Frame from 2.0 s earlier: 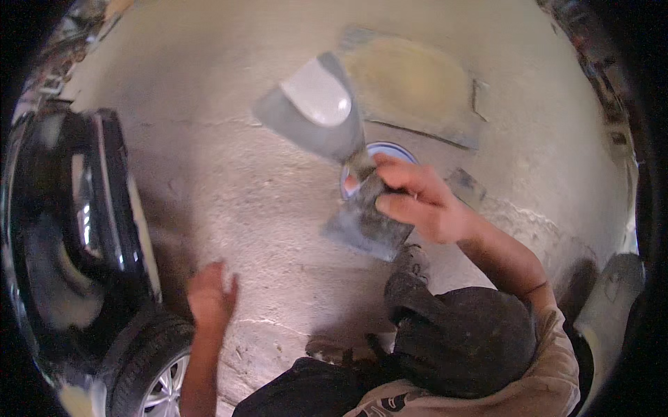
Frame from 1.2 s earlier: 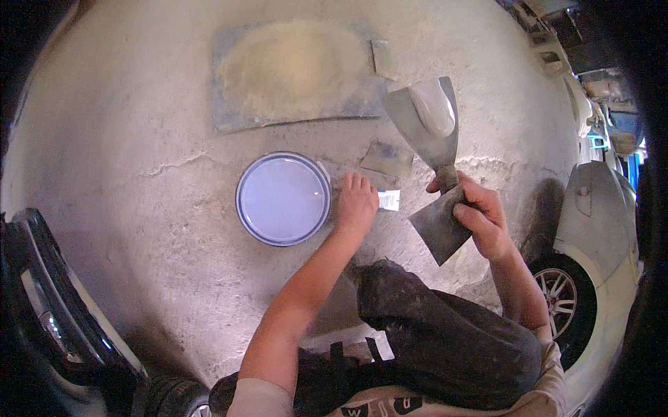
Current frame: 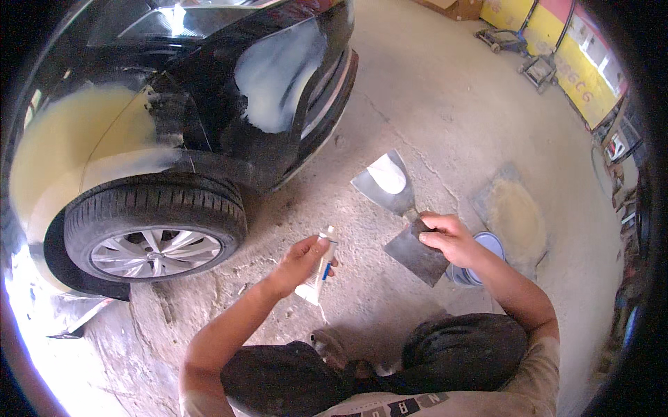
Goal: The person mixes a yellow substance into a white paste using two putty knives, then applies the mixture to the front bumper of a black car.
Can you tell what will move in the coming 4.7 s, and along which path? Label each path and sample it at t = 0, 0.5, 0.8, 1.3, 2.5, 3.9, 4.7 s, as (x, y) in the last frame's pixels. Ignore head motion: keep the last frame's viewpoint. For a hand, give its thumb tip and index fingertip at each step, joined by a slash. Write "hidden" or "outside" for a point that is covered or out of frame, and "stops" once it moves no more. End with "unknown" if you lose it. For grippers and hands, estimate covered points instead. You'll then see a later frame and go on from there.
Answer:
putty knife with handle: (389, 189) (380, 219) (382, 224) (375, 234) (378, 236) (378, 235) (382, 232)
flat rectangular metal scraper: (417, 252) (407, 277) (402, 281) (395, 291) (396, 292) (395, 288) (399, 287)
white hardener tube: (317, 268) (326, 259) (328, 265) (334, 270) (345, 259) stops
left hand: (325, 239)/(335, 251) (339, 228)/(340, 244) (346, 242)/(335, 250) (356, 252)/(339, 255) (362, 249)/(351, 254) (362, 260)/(344, 252) (361, 258)/(341, 260)
right hand: (419, 239)/(416, 239) (410, 266)/(405, 264) (409, 273)/(406, 266) (401, 283)/(399, 276) (403, 285)/(402, 279) (403, 283)/(404, 277) (406, 281)/(405, 272)

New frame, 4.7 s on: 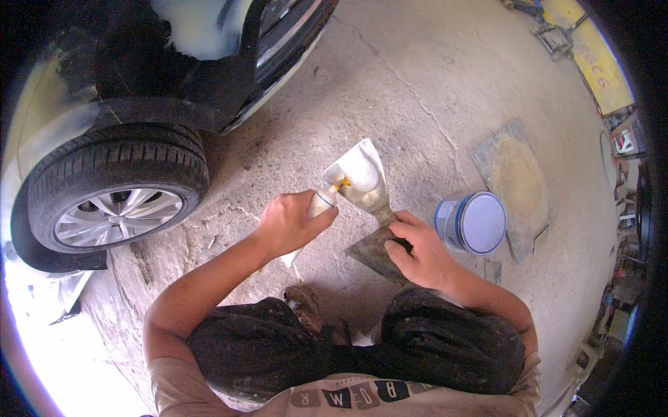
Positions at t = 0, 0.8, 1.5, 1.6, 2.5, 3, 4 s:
putty knife with handle: (361, 182) (357, 185) (359, 184) (359, 184) (358, 186) (393, 151) (551, 203)
flat rectangular metal scraper: (380, 253) (377, 256) (377, 254) (378, 254) (378, 254) (394, 230) (521, 262)
left hand: (334, 214)/(310, 214) (335, 211)/(319, 209) (334, 210)/(319, 210) (334, 211)/(318, 211) (333, 210)/(315, 211) (326, 223)/(315, 199) (465, 284)/(470, 278)
right hand: (388, 247)/(388, 235) (388, 250)/(387, 240) (387, 249)/(388, 240) (388, 248)/(389, 237) (387, 249)/(386, 238) (405, 226)/(408, 215) (536, 263)/(527, 246)

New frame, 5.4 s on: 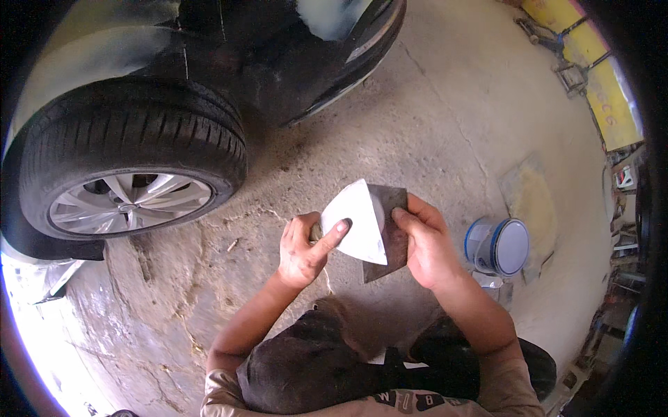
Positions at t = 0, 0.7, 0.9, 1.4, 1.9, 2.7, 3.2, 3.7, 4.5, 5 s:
putty knife with handle: (350, 224) (352, 219) (345, 208) (343, 194) (352, 219) (370, 210) (353, 213) (340, 200) (384, 220) (374, 199)
flat rectangular metal scraper: (388, 234) (378, 194) (420, 169) (358, 211) (364, 207) (416, 213) (384, 189) (373, 192) (414, 222) (437, 195)
left hand: (330, 235)/(348, 222) (339, 241)/(357, 254) (341, 235)/(360, 243) (348, 237)/(361, 237) (344, 238)/(362, 252) (337, 235)/(367, 215) (342, 242)/(364, 248) (345, 233)/(360, 232) (355, 247)/(370, 209) (350, 229)/(371, 201)
right hand: (395, 211)/(379, 202) (396, 206)/(379, 192) (428, 180)/(416, 159) (380, 228)/(355, 210) (392, 224)/(373, 212) (431, 192)/(414, 179) (400, 203)/(387, 191) (390, 220)/(368, 192) (404, 212)/(396, 206) (458, 184)/(449, 173)

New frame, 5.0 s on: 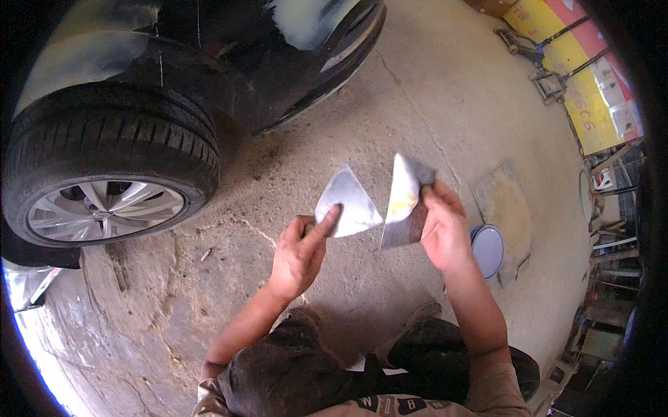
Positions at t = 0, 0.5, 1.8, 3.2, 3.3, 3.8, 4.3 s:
putty knife with handle: (343, 208) (329, 220) (355, 233) (312, 206) (317, 210) (336, 223) (342, 218)
flat rectangular metal scraper: (407, 203) (378, 202) (358, 273) (336, 216) (341, 224) (376, 225) (403, 212)
left hand: (320, 238)/(340, 210) (317, 247)/(339, 256) (326, 255)/(352, 236) (319, 248)/(332, 254) (315, 245)/(329, 259) (322, 256)/(333, 237) (311, 243)/(334, 217)
right hand: (428, 191)/(418, 181) (394, 206)/(381, 191) (371, 224)/(355, 217) (351, 245)/(325, 224) (363, 245)/(338, 230) (377, 228)/(370, 219) (424, 197)/(411, 184)

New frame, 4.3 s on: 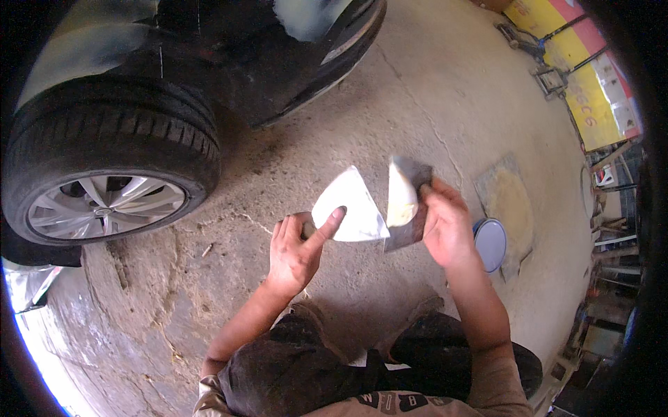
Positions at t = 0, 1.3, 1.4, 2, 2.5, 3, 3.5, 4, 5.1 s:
putty knife with handle: (345, 211) (331, 220) (332, 217) (351, 223) (335, 221) (319, 206) (332, 220) (356, 228) (315, 206)
flat rectangular metal scraper: (407, 204) (353, 206) (360, 200) (390, 223) (365, 192) (357, 200) (359, 201) (365, 267) (352, 202)
left hand: (314, 236)/(338, 210) (321, 243)/(340, 254) (315, 241)/(333, 255) (318, 242)/(348, 224) (321, 246)/(342, 258) (324, 237)/(341, 243) (315, 244)/(333, 256) (326, 247)/(355, 230) (320, 235)/(335, 242)
right hand: (428, 189)/(416, 176) (379, 225)/(360, 212) (387, 215)/(369, 200) (401, 203)/(384, 195) (379, 211)/(368, 207) (373, 228)/(354, 202) (385, 217)/(369, 202) (379, 215)/(363, 208) (370, 226)/(348, 201)

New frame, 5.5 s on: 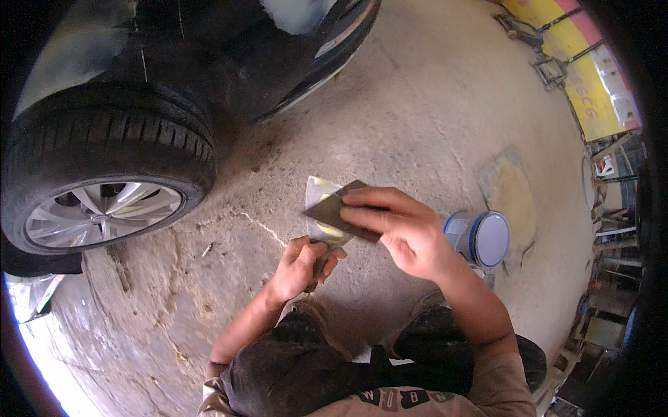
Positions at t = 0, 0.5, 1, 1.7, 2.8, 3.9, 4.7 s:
putty knife with handle: (326, 224) (367, 229) (344, 127) (382, 165) (448, 199) (404, 159) (424, 184)
flat rectangular metal scraper: (342, 211) (349, 197) (530, 95) (460, 199) (422, 155) (500, 126) (492, 157)
left hand: (320, 240)/(338, 259) (330, 245)/(359, 221) (328, 171)/(342, 138) (374, 197)/(398, 218) (405, 228)/(462, 203) (407, 208)/(429, 196) (397, 220)/(419, 244)
right hand: (372, 231)/(350, 215) (380, 211)/(364, 205) (555, 103)/(541, 82) (467, 172)/(456, 172) (461, 180)/(443, 176) (517, 162)/(514, 127) (506, 173)/(488, 158)

